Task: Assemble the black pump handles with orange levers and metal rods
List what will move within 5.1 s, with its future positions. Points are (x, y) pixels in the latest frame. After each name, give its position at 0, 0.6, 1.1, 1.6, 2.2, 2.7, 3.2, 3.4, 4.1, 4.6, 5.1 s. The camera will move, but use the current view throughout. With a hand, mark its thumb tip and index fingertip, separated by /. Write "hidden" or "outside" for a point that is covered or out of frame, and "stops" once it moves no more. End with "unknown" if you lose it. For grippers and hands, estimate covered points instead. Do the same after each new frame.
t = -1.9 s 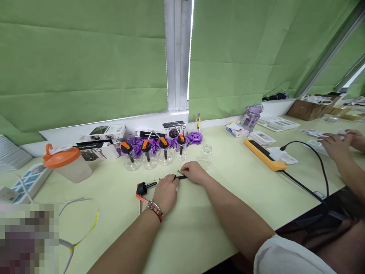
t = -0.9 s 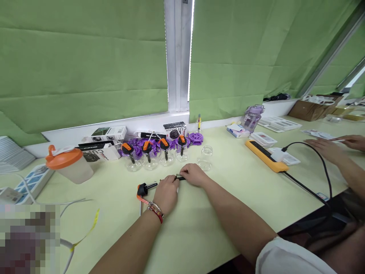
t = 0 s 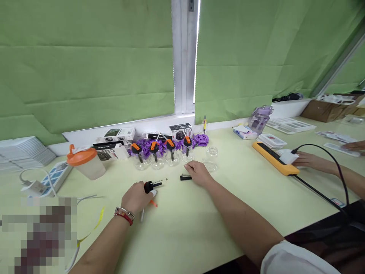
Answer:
black pump head with metal spout: (148, 186) (152, 195) (150, 202) (153, 216) (150, 221) (139, 185) (143, 185) (150, 179) (147, 179) (113, 196) (105, 198)
orange lever: (153, 202) (142, 201) (139, 207) (137, 221) (133, 222) (121, 205) (130, 202) (130, 195) (123, 195) stops
thin metal rod: hidden hidden hidden (154, 223) (154, 208) (150, 187) stops
left hand: (152, 190)/(146, 192) (152, 202)/(157, 198) (150, 209)/(154, 208) (149, 229)/(153, 224) (145, 237)/(155, 227) (141, 191)/(141, 188) (149, 191)/(145, 186) (149, 190)/(146, 187) (132, 178)/(135, 176) (113, 185)/(108, 181) (129, 177)/(122, 172)
right hand: (186, 165)/(189, 173) (161, 205)/(161, 201) (156, 199)/(160, 199) (157, 206)/(162, 207) (161, 201)/(161, 203) (157, 195)/(154, 197) (154, 178)/(153, 189) (155, 176)/(159, 184) (155, 181)/(157, 184) (165, 172)/(165, 168) (170, 167)/(169, 164)

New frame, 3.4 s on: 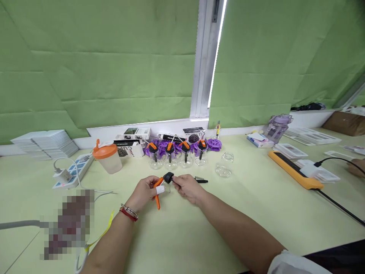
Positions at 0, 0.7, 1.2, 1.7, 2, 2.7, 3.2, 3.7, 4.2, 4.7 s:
black pump head with metal spout: (168, 177) (167, 177) (131, 190) (125, 191) stops
black pump head with orange lever and spout: (153, 148) (153, 148) (153, 148) (153, 148) (151, 147) (148, 167) (163, 195) (160, 196) stops
clear bottle: (156, 162) (156, 162) (156, 162) (156, 162) (156, 169) (158, 193) (164, 232) (162, 231) stops
black pump tube: hidden hidden hidden hidden hidden (157, 191) (165, 225) (163, 225) stops
left hand: (166, 187)/(162, 185) (151, 175)/(152, 173) (130, 180)/(125, 176) (146, 174)/(139, 168) (159, 158)/(155, 144) (148, 169)/(146, 159) (163, 197)/(165, 188) (161, 191)/(165, 190) stops
right hand: (172, 175)/(175, 183) (173, 179)/(174, 183) (182, 172)/(181, 168) (186, 168)/(186, 164) (192, 172)/(190, 169) (197, 170)/(194, 177) (187, 178)/(190, 193) (185, 181)/(187, 190) stops

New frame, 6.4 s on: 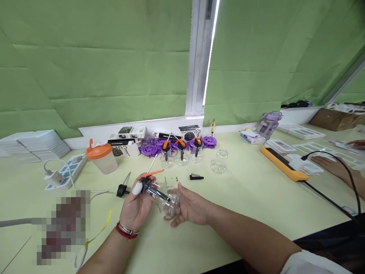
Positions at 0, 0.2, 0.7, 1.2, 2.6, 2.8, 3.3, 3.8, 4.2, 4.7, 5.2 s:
black pump head with orange lever and spout: (145, 185) (152, 194) (158, 197) (158, 199) (155, 196) (156, 197) (157, 196) (165, 196) (167, 190) stops
clear bottle: (167, 203) (175, 205) (179, 199) (180, 200) (227, 180) (225, 173) (223, 162) stops
black pump tube: (163, 197) (169, 199) (176, 198) (175, 199) (173, 198) (174, 198) (176, 193) (182, 194) (180, 191) stops
left hand: (142, 182)/(145, 177) (154, 185)/(155, 186) (158, 187)/(157, 195) (157, 187)/(157, 195) (155, 184)/(157, 193) (156, 184)/(158, 193) (159, 184)/(159, 193) (159, 193)/(161, 185) (169, 196)/(166, 185) (170, 193)/(168, 190) (171, 194)/(170, 195)
right hand: (177, 183)/(169, 196) (179, 191)/(175, 197) (185, 198)/(182, 180) (184, 198)/(180, 187) (226, 186)/(233, 175) (222, 182)/(229, 171) (217, 169)/(235, 154) (186, 196)/(178, 193) (180, 189)/(183, 196) (181, 191)/(179, 185) (179, 192)/(177, 186)

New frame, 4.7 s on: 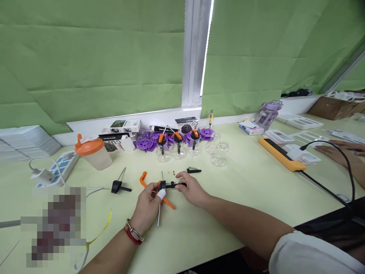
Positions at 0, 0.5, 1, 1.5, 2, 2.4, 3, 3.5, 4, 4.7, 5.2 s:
black pump head with orange lever and spout: (163, 186) (162, 187) (162, 187) (162, 187) (162, 187) (161, 187) (161, 189) (163, 194) (163, 200) stops
left hand: (165, 189)/(164, 186) (168, 189)/(166, 190) (168, 188)/(165, 192) (168, 188)/(165, 193) (167, 188)/(165, 192) (167, 188)/(165, 192) (166, 189)/(163, 192) (167, 197)/(163, 194) (164, 204)/(162, 200) stops
right hand: (177, 186)/(176, 179) (176, 186)/(173, 181) (176, 186)/(174, 183) (175, 186)/(175, 184) (175, 186)/(173, 181) (175, 186)/(173, 182) (176, 186)/(176, 182) (182, 186)/(182, 187) (176, 182)/(175, 186) (168, 180)/(170, 181) (178, 182)/(175, 184)

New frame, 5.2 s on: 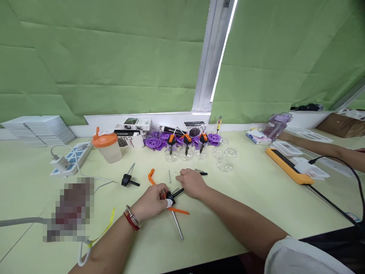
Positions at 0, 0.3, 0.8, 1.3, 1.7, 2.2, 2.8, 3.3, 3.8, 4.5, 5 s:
black pump head with orange lever and spout: (171, 197) (170, 197) (171, 194) (179, 196) (179, 196) (179, 196) (179, 196) (179, 196) (179, 196) (179, 196) (173, 192)
black pump tube: hidden hidden (198, 181) (203, 179) (207, 178) (209, 178) (200, 177) (207, 178) stops
left hand: (171, 201)/(169, 198) (169, 201)/(168, 197) (165, 192)/(164, 187) (177, 186)/(180, 187) (192, 183)/(192, 186) (187, 181)/(187, 186) (185, 181)/(187, 185) (186, 174)/(187, 178) (178, 183)/(179, 185) (167, 177)/(168, 179) (174, 195)/(170, 194)
right hand: (184, 181)/(181, 183) (184, 178)/(179, 177) (197, 183)/(195, 183) (202, 177)/(196, 178) (203, 178)/(198, 177) (205, 180)/(202, 179) (196, 180)/(193, 177) (198, 169)/(193, 167) (196, 165)/(192, 161) (200, 163)/(195, 160) (199, 163)/(195, 164)

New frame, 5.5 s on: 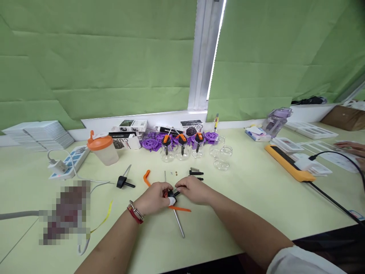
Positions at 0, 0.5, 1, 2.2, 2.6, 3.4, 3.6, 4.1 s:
black pump head with orange lever and spout: (172, 197) (173, 194) (171, 195) (171, 194) (174, 188) (175, 192) (175, 191) (179, 197)
thin metal rod: hidden hidden hidden (164, 188) (160, 181) (163, 184) (164, 184) (168, 192)
left hand: (174, 199)/(176, 197) (173, 196)/(171, 188) (170, 193)/(168, 186) (160, 189)/(160, 191) (154, 183)/(154, 186) (158, 187)/(154, 191) (160, 186)/(155, 191) (162, 192)/(159, 198)
right hand: (179, 189)/(176, 193) (180, 191)/(181, 193) (180, 192)/(180, 194) (181, 198)/(185, 203) (182, 196)/(188, 202) (184, 197)/(189, 200) (184, 197)/(191, 199) (175, 191)/(176, 194)

